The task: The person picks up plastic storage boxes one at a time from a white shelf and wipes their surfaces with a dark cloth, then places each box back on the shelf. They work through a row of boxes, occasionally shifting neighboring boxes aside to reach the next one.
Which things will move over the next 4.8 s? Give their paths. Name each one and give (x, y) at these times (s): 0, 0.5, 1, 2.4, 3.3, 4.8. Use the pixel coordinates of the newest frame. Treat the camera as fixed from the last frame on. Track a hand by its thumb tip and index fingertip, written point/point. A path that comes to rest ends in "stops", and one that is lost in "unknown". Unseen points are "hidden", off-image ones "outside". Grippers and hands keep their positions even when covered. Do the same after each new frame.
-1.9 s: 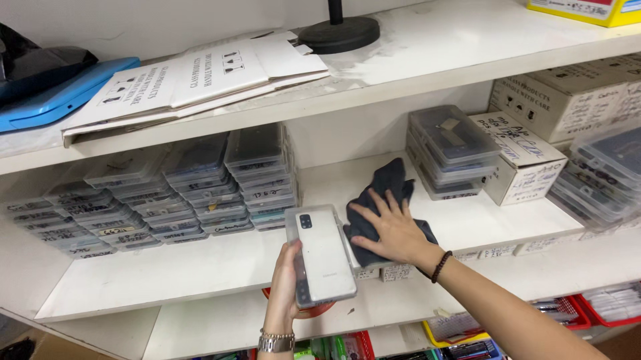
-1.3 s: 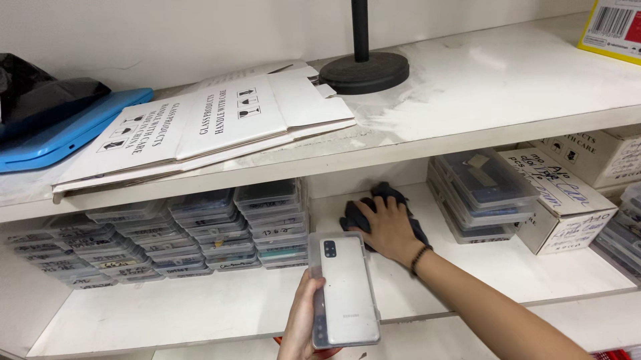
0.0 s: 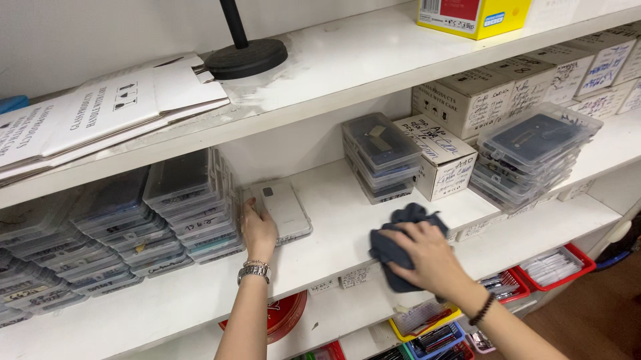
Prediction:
dark cloth: (406, 243) (420, 230) (365, 246) (426, 231) (393, 220) (417, 242)
clear box with blue phone: (380, 140) (380, 140) (380, 140) (350, 213) (390, 263) (377, 235)
left hand: (261, 208)/(250, 195) (307, 219)/(296, 200) (288, 217)/(292, 211) (334, 229)/(329, 214) (372, 250)/(359, 240) (352, 233)/(356, 224)
right hand: (392, 259)/(386, 225) (381, 246)/(386, 217) (343, 277)/(338, 246) (421, 218)/(429, 195) (384, 212)/(399, 185) (407, 225)/(418, 210)

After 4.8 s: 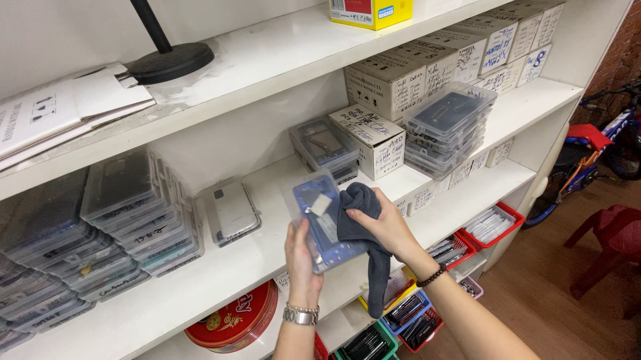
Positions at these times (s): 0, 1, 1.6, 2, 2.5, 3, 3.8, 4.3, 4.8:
dark cloth: (363, 220) (339, 184) (312, 205) (311, 208) (311, 208) (311, 208) (327, 211) (390, 192) (346, 203)
clear box with blue phone: (327, 220) (325, 238) (237, 226) (232, 195) (220, 201) (216, 202) stops
clear box with phone frame and copper strip: (322, 142) (322, 142) (322, 142) (322, 142) (322, 142) (322, 142) (322, 142) (323, 150) (320, 173)
left hand: (306, 223)/(310, 215) (307, 233)/(319, 231) (206, 226)/(221, 222) (196, 232)/(201, 225) (228, 249)/(207, 236) (233, 248)/(212, 233) (285, 189)/(278, 181) (313, 168)/(312, 169) (287, 180)/(323, 185)
right hand: (354, 207)/(363, 192) (334, 174)/(341, 161) (263, 210)/(272, 185) (244, 192)/(252, 179) (239, 203)/(250, 187) (243, 211)/(250, 193) (300, 230)/(295, 205) (388, 190)/(398, 166) (316, 222)/(311, 191)

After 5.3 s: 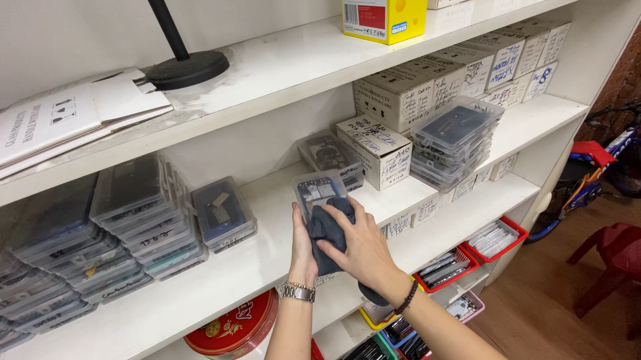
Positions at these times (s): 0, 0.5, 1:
dark cloth: (337, 232) (347, 218) (369, 198)
clear box with phone frame and copper strip: (324, 205) (343, 241) (352, 255)
left hand: (294, 206)/(325, 205) (305, 223)/(326, 225) (348, 247)/(350, 247)
right hand: (325, 241)/(329, 202) (343, 224)/(348, 190) (353, 191)/(361, 174)

